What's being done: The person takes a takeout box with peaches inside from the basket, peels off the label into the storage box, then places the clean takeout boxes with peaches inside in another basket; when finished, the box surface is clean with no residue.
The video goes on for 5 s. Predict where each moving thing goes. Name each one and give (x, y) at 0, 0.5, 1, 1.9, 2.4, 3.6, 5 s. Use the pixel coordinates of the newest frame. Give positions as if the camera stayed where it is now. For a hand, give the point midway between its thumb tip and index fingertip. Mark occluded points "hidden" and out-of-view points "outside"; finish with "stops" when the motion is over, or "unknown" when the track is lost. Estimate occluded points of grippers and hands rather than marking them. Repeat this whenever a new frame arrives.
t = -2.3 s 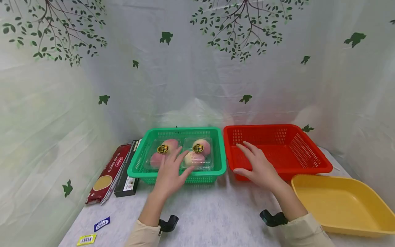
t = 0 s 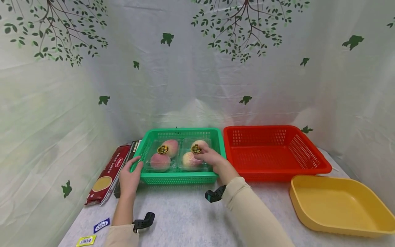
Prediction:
clear takeout box with pale yellow-pink peaches: (195, 154) (193, 154) (194, 154) (205, 142) (211, 156) (229, 211) (232, 209)
black and gold label sticker: (196, 149) (192, 148) (192, 148) (206, 135) (215, 147) (230, 202) (231, 201)
right hand: (189, 151) (193, 149) (193, 149) (211, 140) (224, 150) (239, 191) (233, 183)

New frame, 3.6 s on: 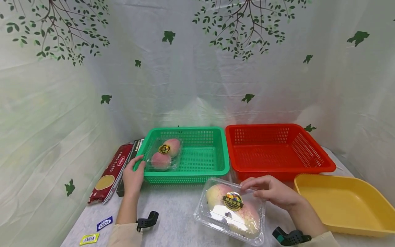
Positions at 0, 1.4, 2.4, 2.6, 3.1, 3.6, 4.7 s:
black and gold label sticker: (233, 201) (233, 200) (233, 198) (233, 198) (235, 196) (235, 198) (269, 181)
left hand: (137, 158) (137, 152) (206, 191) (208, 196) (213, 195) stops
right hand: (241, 190) (235, 182) (226, 194) (226, 195) (228, 194) (228, 193) (264, 175)

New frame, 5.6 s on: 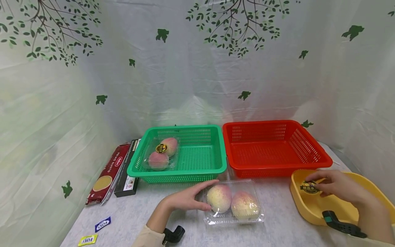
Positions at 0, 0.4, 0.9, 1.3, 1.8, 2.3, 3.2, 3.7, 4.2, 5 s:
clear takeout box with pale yellow-pink peaches: (233, 203) (233, 203) (233, 203) (233, 203) (235, 203) (236, 202) (238, 205) (242, 203) (253, 162) (261, 142)
right hand: (303, 184) (302, 187) (302, 183) (308, 170) (313, 145) (307, 150) stops

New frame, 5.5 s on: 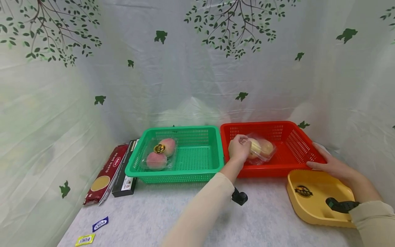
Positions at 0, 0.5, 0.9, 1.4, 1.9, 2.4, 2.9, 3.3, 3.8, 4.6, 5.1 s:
clear takeout box with pale yellow-pink peaches: (259, 148) (265, 150) (269, 150) (273, 149) stops
left hand: (243, 140) (250, 146) (253, 151) (258, 155) (258, 151) (245, 145) (212, 150) (175, 150) (143, 151) (129, 160) (128, 161)
right hand: (304, 152) (304, 152) (304, 152) (304, 152) (304, 152) (304, 152) (304, 152) (304, 152) (303, 152) (272, 137) (227, 138)

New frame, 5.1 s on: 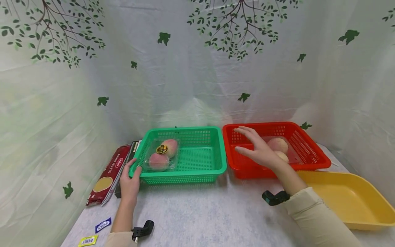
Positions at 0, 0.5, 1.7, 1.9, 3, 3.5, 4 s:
clear takeout box with pink peaches: (164, 154) (164, 154) (164, 154) (163, 154) (179, 154) (187, 153) (184, 147)
black and gold label sticker: (162, 150) (162, 150) (162, 149) (162, 150) (174, 152) (183, 151) (182, 141)
right hand: (230, 138) (193, 145) (164, 158) (165, 158) (180, 152) (188, 149) (191, 139)

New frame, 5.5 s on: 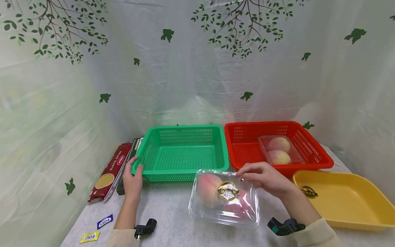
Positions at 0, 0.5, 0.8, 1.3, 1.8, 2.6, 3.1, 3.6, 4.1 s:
clear takeout box with pink peaches: (225, 198) (236, 209) (238, 206) stops
black and gold label sticker: (228, 191) (236, 203) (239, 199) (240, 198) (240, 198) (239, 198) (240, 198) (260, 182) (302, 175)
right hand: (235, 176) (239, 184) (240, 182) (240, 181) (237, 188) (231, 194) (231, 190) (252, 178) (295, 172)

